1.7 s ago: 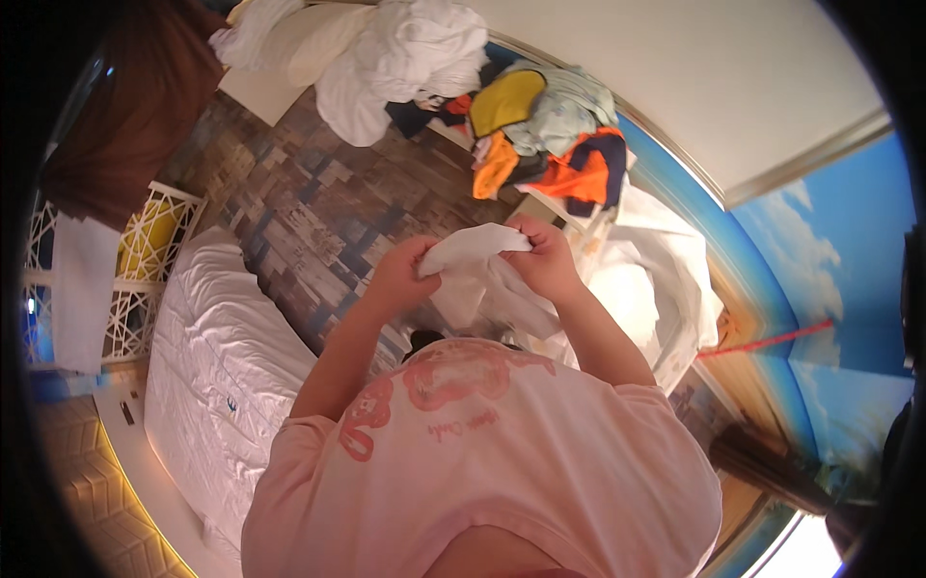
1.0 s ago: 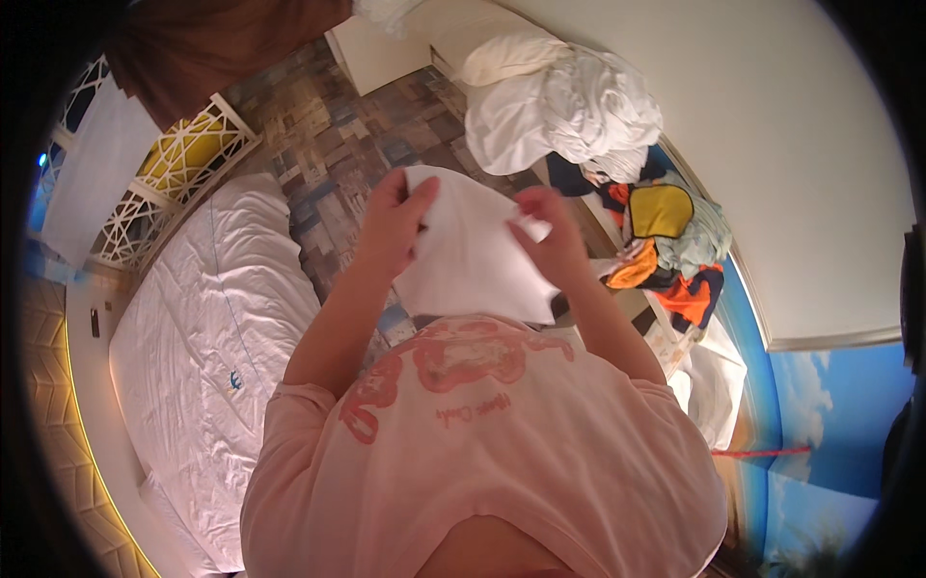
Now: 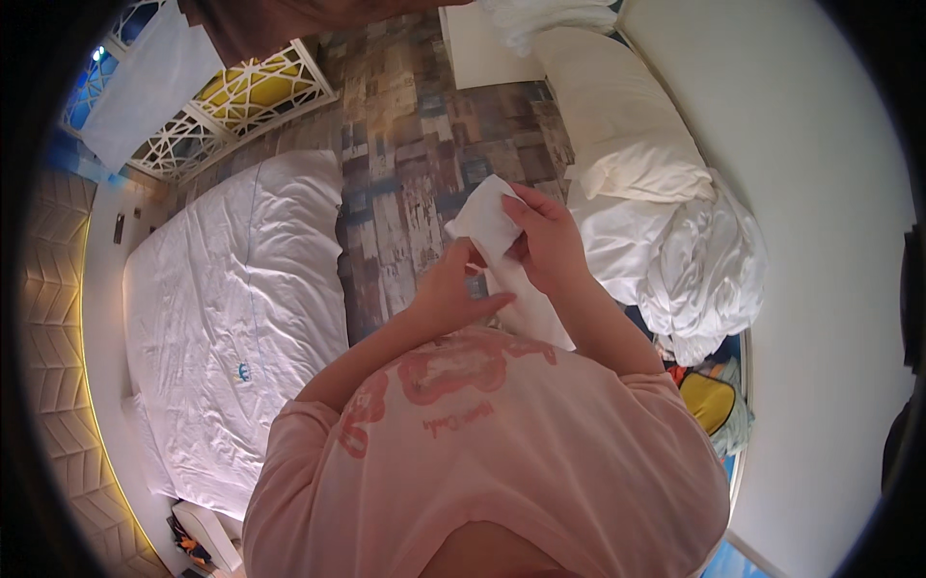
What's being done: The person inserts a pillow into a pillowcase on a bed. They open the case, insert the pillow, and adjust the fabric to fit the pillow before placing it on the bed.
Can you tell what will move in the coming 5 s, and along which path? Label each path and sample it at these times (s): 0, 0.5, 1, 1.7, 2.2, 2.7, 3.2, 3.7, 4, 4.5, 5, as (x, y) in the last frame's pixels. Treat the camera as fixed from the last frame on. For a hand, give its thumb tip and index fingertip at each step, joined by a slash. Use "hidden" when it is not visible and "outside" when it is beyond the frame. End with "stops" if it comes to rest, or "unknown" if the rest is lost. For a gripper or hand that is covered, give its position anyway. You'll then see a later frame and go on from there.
white pillowcase: (503, 260) (483, 163) (435, 141) (434, 81) (479, 92) (484, 116) (532, 160) (563, 156) (578, 126) (536, 90) (370, 161)
cream pillow: (622, 118) (622, 118) (622, 118) (622, 118) (622, 118) (622, 118) (622, 118) (624, 115) (617, 92) (595, 73) (466, 84)
left hand: (501, 290)/(485, 258) (474, 161)/(481, 139) (434, 113)/(436, 114) (375, 47)/(382, 46) (469, 108)/(467, 84) (483, 105)/(485, 97) (541, 145)/(552, 132) (557, 152)/(579, 116) (577, 106)/(605, 95) (515, 65)/(528, 41) (322, 127)/(317, 105)
right hand: (507, 198)/(496, 187) (492, 153)/(485, 147) (482, 112)/(481, 107) (515, 92)/(515, 92) (501, 47)/(492, 50) (514, 111)/(517, 83) (600, 187)/(615, 152) (613, 153)/(606, 140) (602, 121)/(605, 104) (617, 117)/(614, 91) (382, 78)/(372, 67)

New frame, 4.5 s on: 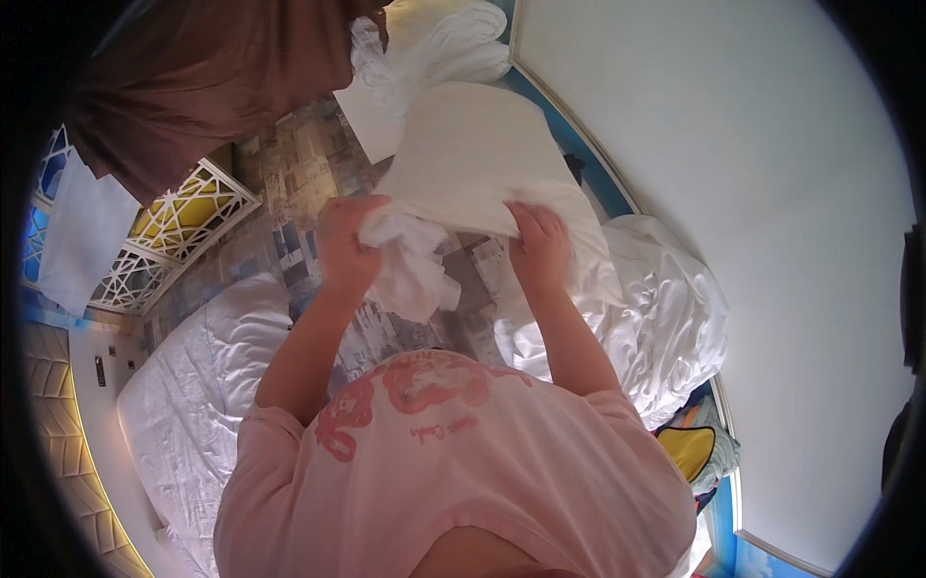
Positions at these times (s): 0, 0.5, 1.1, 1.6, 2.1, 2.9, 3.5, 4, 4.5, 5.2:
white pillowcase: (408, 263) (282, 374) (188, 488) (190, 477) (144, 485) (165, 416) (155, 407) (157, 397) (160, 401) (132, 401)
cream pillow: (485, 173) (346, 255) (206, 415) (175, 409) (211, 425) (223, 409) stops
left hand: (378, 231)/(380, 202) (228, 350)/(214, 331) (162, 474)/(146, 469) (157, 473)/(143, 473) (110, 467)/(110, 469) (176, 433)/(168, 431) (157, 439)/(150, 434) (167, 417)/(161, 416) (162, 416)/(154, 414) (124, 430)/(119, 429)
right hand: (519, 235)/(508, 206) (246, 332)/(231, 328) (164, 429)/(153, 431) (143, 411)/(136, 416) (187, 432)/(179, 432) (149, 397)/(147, 394) (146, 379)/(140, 369) (147, 377)/(138, 381) (159, 391)/(152, 386) (120, 360)/(111, 362)

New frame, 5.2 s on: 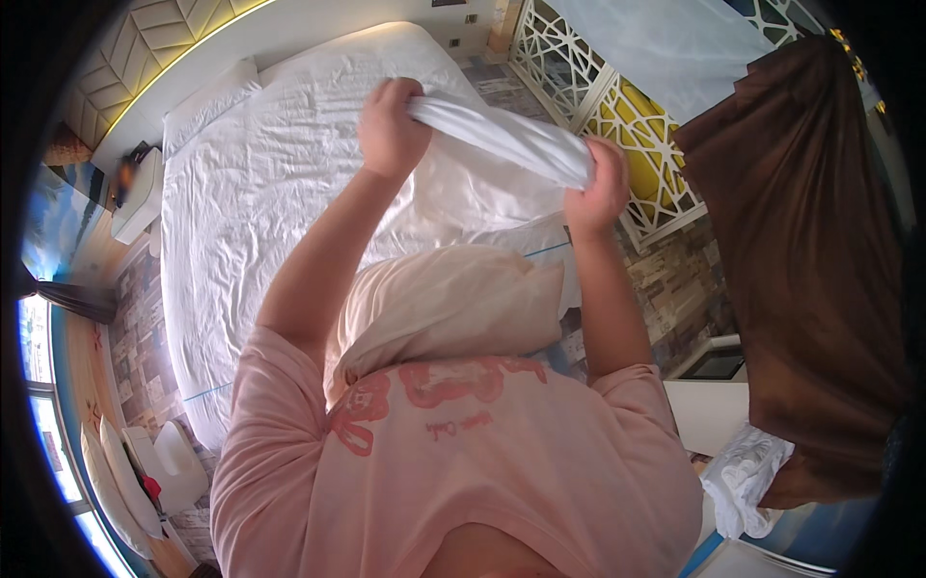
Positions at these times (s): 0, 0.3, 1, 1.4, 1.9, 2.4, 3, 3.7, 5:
white pillowcase: (489, 166) (462, 161) (479, 214) (454, 181) (484, 196) (512, 210) (534, 215) (516, 215) (567, 274)
cream pillow: (446, 306) (446, 306) (446, 306) (446, 306) (446, 306) (446, 306) (446, 306) (446, 306) (459, 327)
left hand: (416, 108)/(419, 95) (421, 234)/(426, 222) (414, 202)/(417, 190) (385, 234)/(388, 219) (408, 188)/(405, 170) (480, 217)/(483, 197) (503, 220)/(514, 202) (492, 211)/(494, 193) (546, 276)/(569, 262)
right hand: (576, 158)/(583, 140) (538, 242)/(543, 231) (551, 221)/(556, 204) (526, 244)/(532, 229) (558, 200)/(561, 177) (531, 215)/(527, 192) (557, 213)/(559, 199) (541, 237)/(549, 213) (582, 293)/(595, 281)

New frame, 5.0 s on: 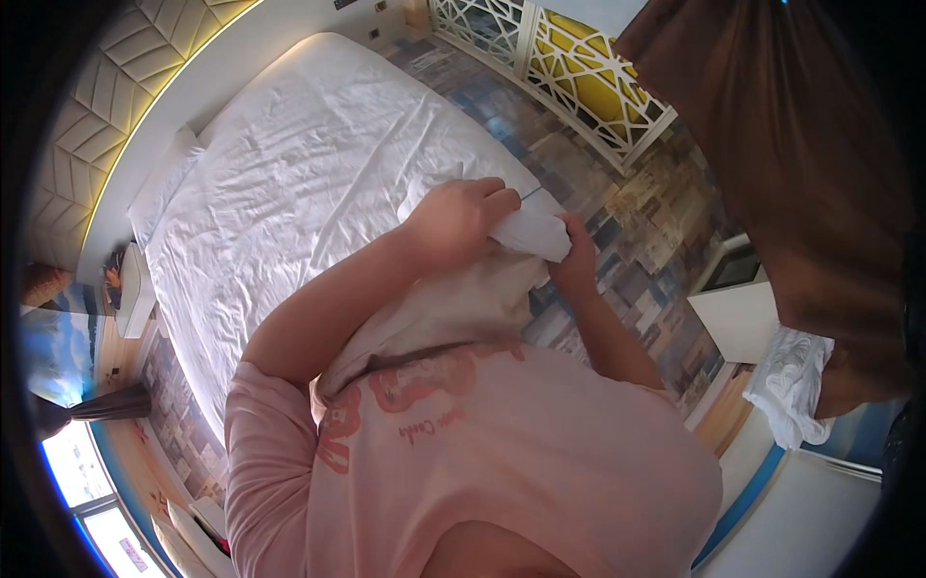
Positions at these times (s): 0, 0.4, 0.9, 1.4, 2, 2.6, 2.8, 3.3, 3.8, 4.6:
white pillowcase: (514, 228) (509, 251) (476, 250) (463, 250) (391, 250) (338, 306) (322, 295) (374, 246) (382, 248) (411, 255)
cream pillow: (441, 311) (432, 326) (357, 283) (370, 320) (330, 330) (337, 349) (340, 354) (330, 352) (365, 329) (354, 344)
left hand: (487, 240)/(505, 217) (487, 287)/(502, 277) (446, 326)/(460, 312) (421, 293)/(428, 284) (283, 230)/(279, 213) (291, 359)/(269, 343) (311, 319)/(279, 293) (338, 291)/(303, 268) (354, 292)/(355, 272) (379, 292)/(362, 267)
right hand: (543, 242)/(552, 225) (508, 294)/(520, 277) (488, 325)/(489, 305) (461, 272)/(471, 244) (457, 274)/(475, 256) (433, 270)/(418, 234) (355, 285)/(315, 233) (353, 314)/(338, 299) (401, 267)/(372, 229) (403, 317)/(380, 293)

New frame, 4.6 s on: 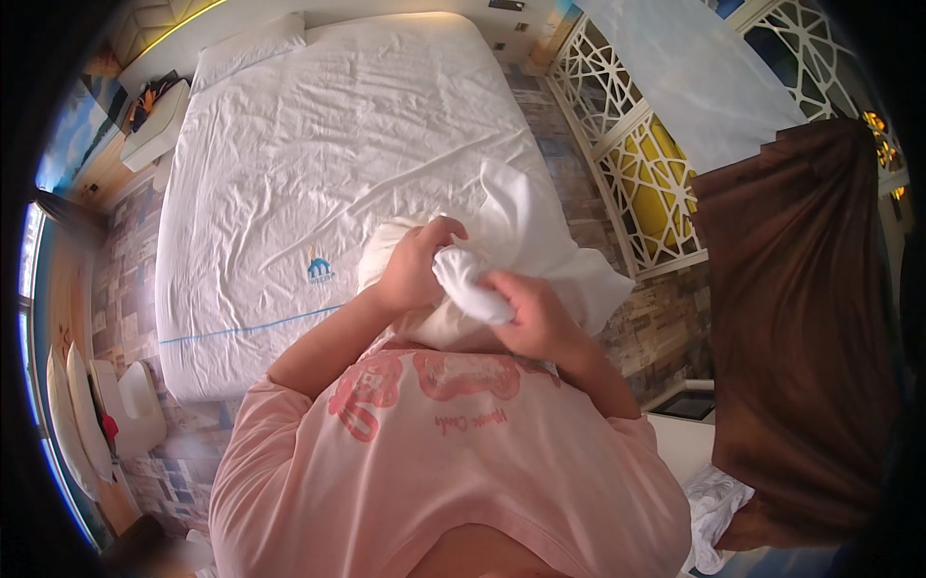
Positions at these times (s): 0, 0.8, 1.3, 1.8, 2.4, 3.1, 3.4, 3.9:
white pillowcase: (521, 260) (510, 260) (502, 266) (500, 261) (484, 276) (487, 271) (473, 262) (433, 300)
cream pillow: (434, 306) (452, 316) (444, 315) (442, 308) (415, 311) (401, 286) (404, 318) hidden
left hand: (461, 273)/(461, 243) (456, 290)/(468, 255) (450, 303)/(471, 261) (445, 275)/(452, 235) (446, 250)/(460, 236) (399, 286)/(377, 218) (412, 296)/(412, 265) (401, 280)/(399, 257)
right hand: (492, 306)/(485, 276) (514, 275)/(517, 255) (500, 282)/(505, 246) (483, 280)/(488, 239) (497, 270)/(472, 236) (473, 305)/(450, 279) (460, 298)/(459, 292) (421, 278)/(419, 265)

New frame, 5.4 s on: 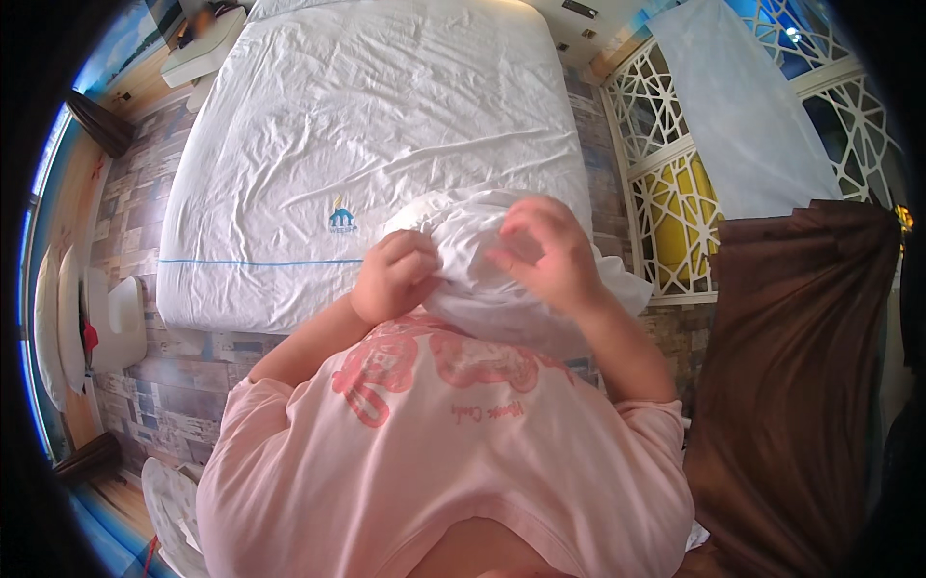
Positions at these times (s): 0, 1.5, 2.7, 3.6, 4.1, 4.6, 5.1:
white pillowcase: (485, 267) (511, 258) (535, 251) (524, 248) (482, 243) (499, 209) (494, 190)
cream pillow: hidden hidden hidden (423, 259) (400, 284) (425, 280) (440, 269)
left hand: (435, 272)/(432, 264) (466, 274)/(467, 247) (460, 254)/(471, 235) (489, 174)/(471, 183) (396, 213)/(387, 203) (427, 156)/(427, 161) (421, 108)/(418, 117)
right hand: (498, 246)/(505, 226) (500, 267)/(496, 247) (485, 260)/(487, 240) (547, 238)/(544, 220) (504, 217)/(496, 201) (476, 275)/(470, 261) (492, 271)/(487, 256)

